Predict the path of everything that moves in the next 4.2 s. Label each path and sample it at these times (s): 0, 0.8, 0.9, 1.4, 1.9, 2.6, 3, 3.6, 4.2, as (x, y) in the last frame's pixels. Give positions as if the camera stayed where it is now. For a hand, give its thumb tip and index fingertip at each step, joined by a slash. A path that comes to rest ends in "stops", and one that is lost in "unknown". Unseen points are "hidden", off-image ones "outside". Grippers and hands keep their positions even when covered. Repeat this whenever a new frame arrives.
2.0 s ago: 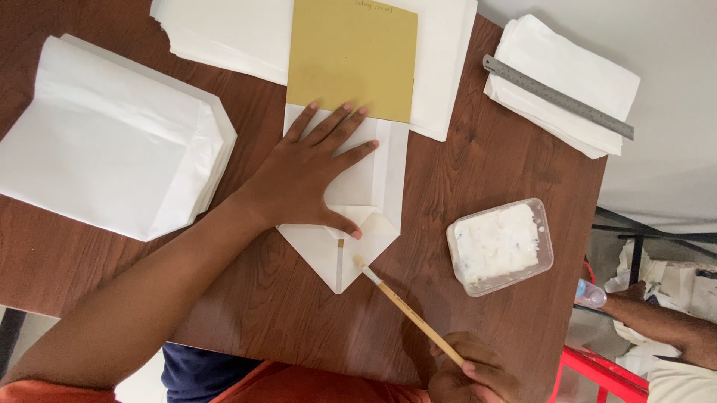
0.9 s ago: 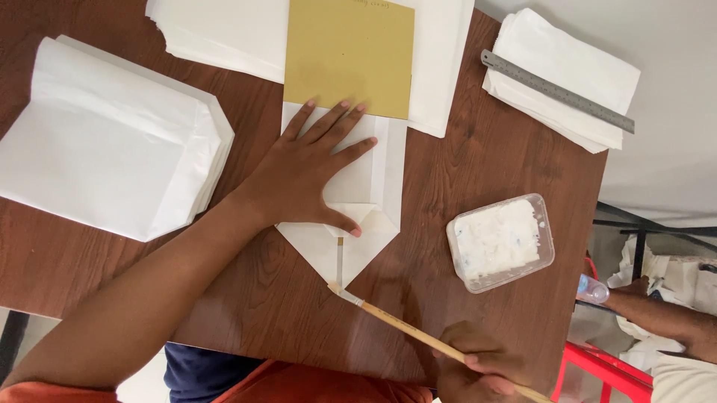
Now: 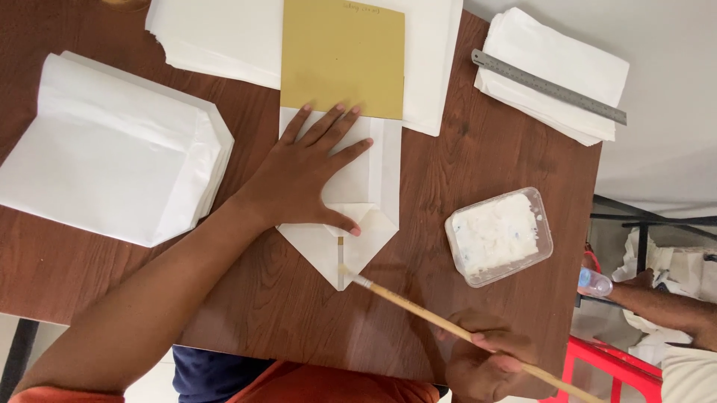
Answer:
wooden glue brush: (465, 335) (458, 334) (449, 343) (463, 344) (437, 328) (550, 266) (535, 254) (527, 256) (527, 256)
left hand: (361, 235)/(369, 139) (360, 234)/(369, 138) (360, 234)/(369, 138) (361, 236)/(371, 139) (361, 236)/(369, 138) (348, 239)/(376, 147) (347, 237)/(379, 145) (357, 225)/(368, 147) (354, 188)/(355, 176)
right hand: (506, 358)/(476, 341) (501, 379)/(478, 353) (489, 373)/(464, 350) (506, 375)/(478, 351) (476, 355)/(450, 336) (579, 292)/(559, 288) (547, 283)/(531, 283) (396, 316)/(404, 313) (388, 254)/(376, 247)

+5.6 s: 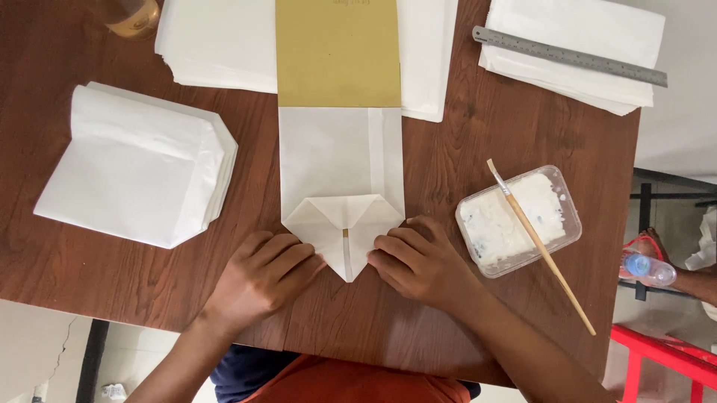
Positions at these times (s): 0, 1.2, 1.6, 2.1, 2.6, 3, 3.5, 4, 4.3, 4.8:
left hand: (319, 261)/(314, 262) (316, 267)/(313, 271) (328, 267)/(320, 263) (325, 259)/(323, 264) (328, 257)/(329, 257) (330, 246)/(327, 249) (329, 241)/(326, 246) (328, 239)/(322, 245) (327, 240)/(318, 246) (323, 236)/(310, 243)
right hand: (374, 256)/(377, 258) (374, 263)/(374, 268) (369, 263)/(370, 258) (365, 265)/(367, 262) (365, 253)/(368, 256) (362, 248)/(366, 251) (357, 237)/(363, 242) (354, 236)/(364, 240) (351, 236)/(365, 240) (365, 244)/(371, 230)

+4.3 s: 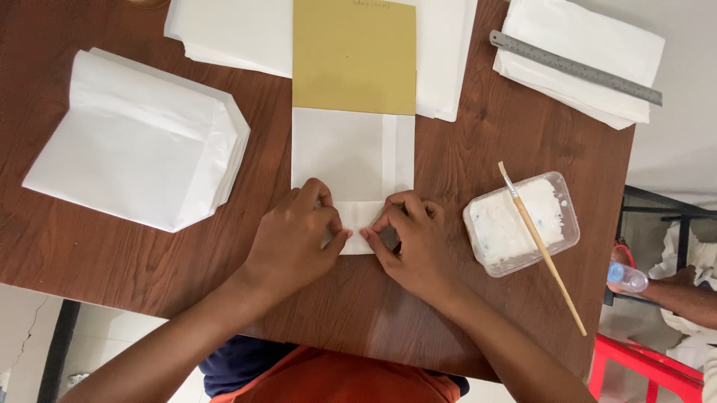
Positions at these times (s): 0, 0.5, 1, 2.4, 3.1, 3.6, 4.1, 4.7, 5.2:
white folded paper bag: (353, 182) (352, 183) (353, 182) (352, 176) (360, 182) (364, 185) (370, 185) (328, 285) (301, 291)
yellow cardboard template: (354, 94) (354, 94) (354, 94) (354, 94) (364, 93) (374, 93) (370, 85) (206, 228) (140, 274)
left hand: (339, 231)/(330, 237) (335, 227)/(322, 233) (345, 229)/(320, 236) (338, 245)/(339, 201) (351, 288)/(343, 248) (360, 294)/(349, 246) (358, 299)/(350, 256) (148, 287)/(151, 247) (52, 372)/(74, 310)
right hand: (364, 229)/(377, 233) (378, 237)/(386, 224) (373, 233)/(380, 213) (362, 219)/(365, 195) (379, 269)/(379, 253) (396, 228)/(423, 205) (409, 227)/(423, 207) (419, 276)/(397, 242) (392, 326)/(381, 318)

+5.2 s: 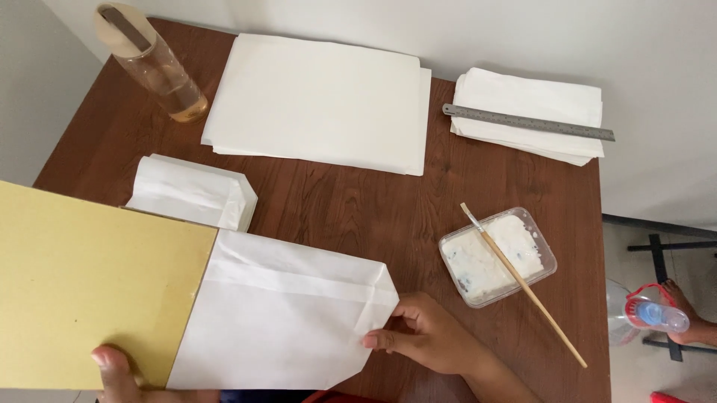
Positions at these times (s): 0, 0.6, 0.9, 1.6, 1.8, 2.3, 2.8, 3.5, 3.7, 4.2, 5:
white folded paper bag: (286, 313) (431, 191) (385, 206) (332, 236) (239, 222) (173, 221) stops
yellow cardboard template: (168, 308) (159, 279) (363, 217) (363, 217) (363, 217) (363, 217) (334, 224) (392, 181) (449, 148) (480, 144) (555, 138)
flat white paper sheet: (319, 101) (319, 101) (319, 101) (319, 101) (319, 101) (319, 101) (319, 101) (319, 101) (319, 101) (309, 93) (324, 294)
left hand: (103, 344)/(120, 319) (144, 292)/(121, 291) (272, 254)/(222, 216) (321, 324)/(323, 340) (264, 302)/(279, 317) (181, 270)/(225, 317) (217, 271)/(232, 304) (274, 180)/(291, 163) (320, 173)/(326, 146) (312, 130)/(308, 132) (363, 373)/(357, 360)
right hand: (363, 343)/(358, 340) (445, 272)/(445, 288) (400, 298)/(406, 323) (385, 283)/(367, 312) (417, 269)/(386, 283) (417, 272)/(411, 275) (410, 322)/(381, 307) (506, 318)/(492, 307) (525, 325)/(521, 321) (543, 330)/(546, 319) (571, 344)/(568, 326)

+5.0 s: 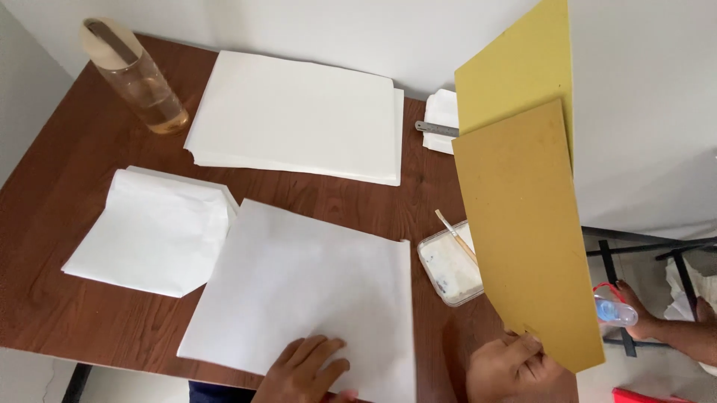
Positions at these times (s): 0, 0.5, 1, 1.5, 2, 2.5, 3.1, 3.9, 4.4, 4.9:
yellow cardboard template: (513, 151) (429, 166) (319, 245) (326, 243) (338, 244) (364, 233) (358, 234) stops
left hand: (349, 377)/(343, 365) (352, 352)/(344, 328) (309, 334)/(276, 289) (335, 338)/(325, 315) (290, 325)/(299, 301) (280, 314)/(279, 283) (286, 311)/(282, 281) (285, 309)/(279, 281) (286, 310)/(279, 282) (206, 355)/(179, 357)
right hand: (537, 334)/(534, 318) (527, 362)/(511, 366) (352, 375)/(350, 345) (452, 303)/(453, 299) (369, 348)/(372, 323) (358, 351)/(373, 305) (367, 354)/(363, 323) (371, 350)/(361, 326) (371, 351)/(361, 327) (371, 356)/(358, 325)

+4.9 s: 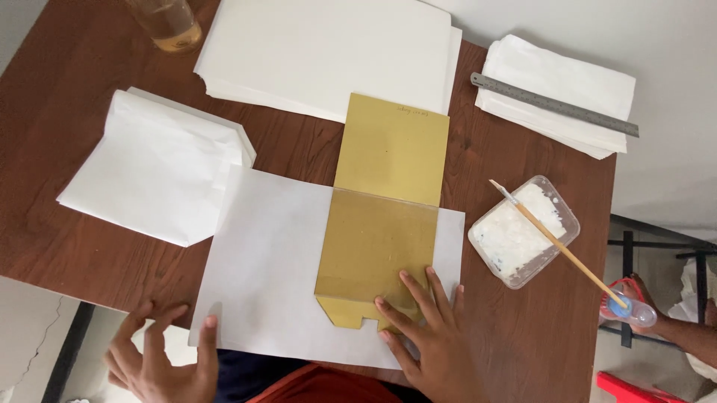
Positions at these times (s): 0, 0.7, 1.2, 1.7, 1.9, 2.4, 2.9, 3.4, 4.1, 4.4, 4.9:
flat white paper sheet: (328, 272) (330, 274) (331, 271) (331, 271) (331, 271) (331, 271) (331, 271) (339, 273) (374, 282) stops
left hand: (211, 311)/(184, 309) (207, 308)/(194, 313) (326, 313)/(307, 271) (324, 308)/(308, 269) (322, 306)/(307, 267) (323, 308)/(306, 271) (314, 309)/(301, 277) (217, 312)/(211, 320) (399, 342)/(415, 347) (419, 376)/(423, 351) (370, 318)/(386, 254)
right hand: (384, 333)/(374, 300) (382, 336)/(384, 296) (379, 332)/(384, 293) (379, 329)/(377, 295) (380, 328)/(377, 295) (379, 329)/(377, 297) (378, 330)/(377, 298) (374, 335)/(376, 296) (429, 312)/(424, 281) (418, 308)/(415, 280) (424, 305)/(419, 281)

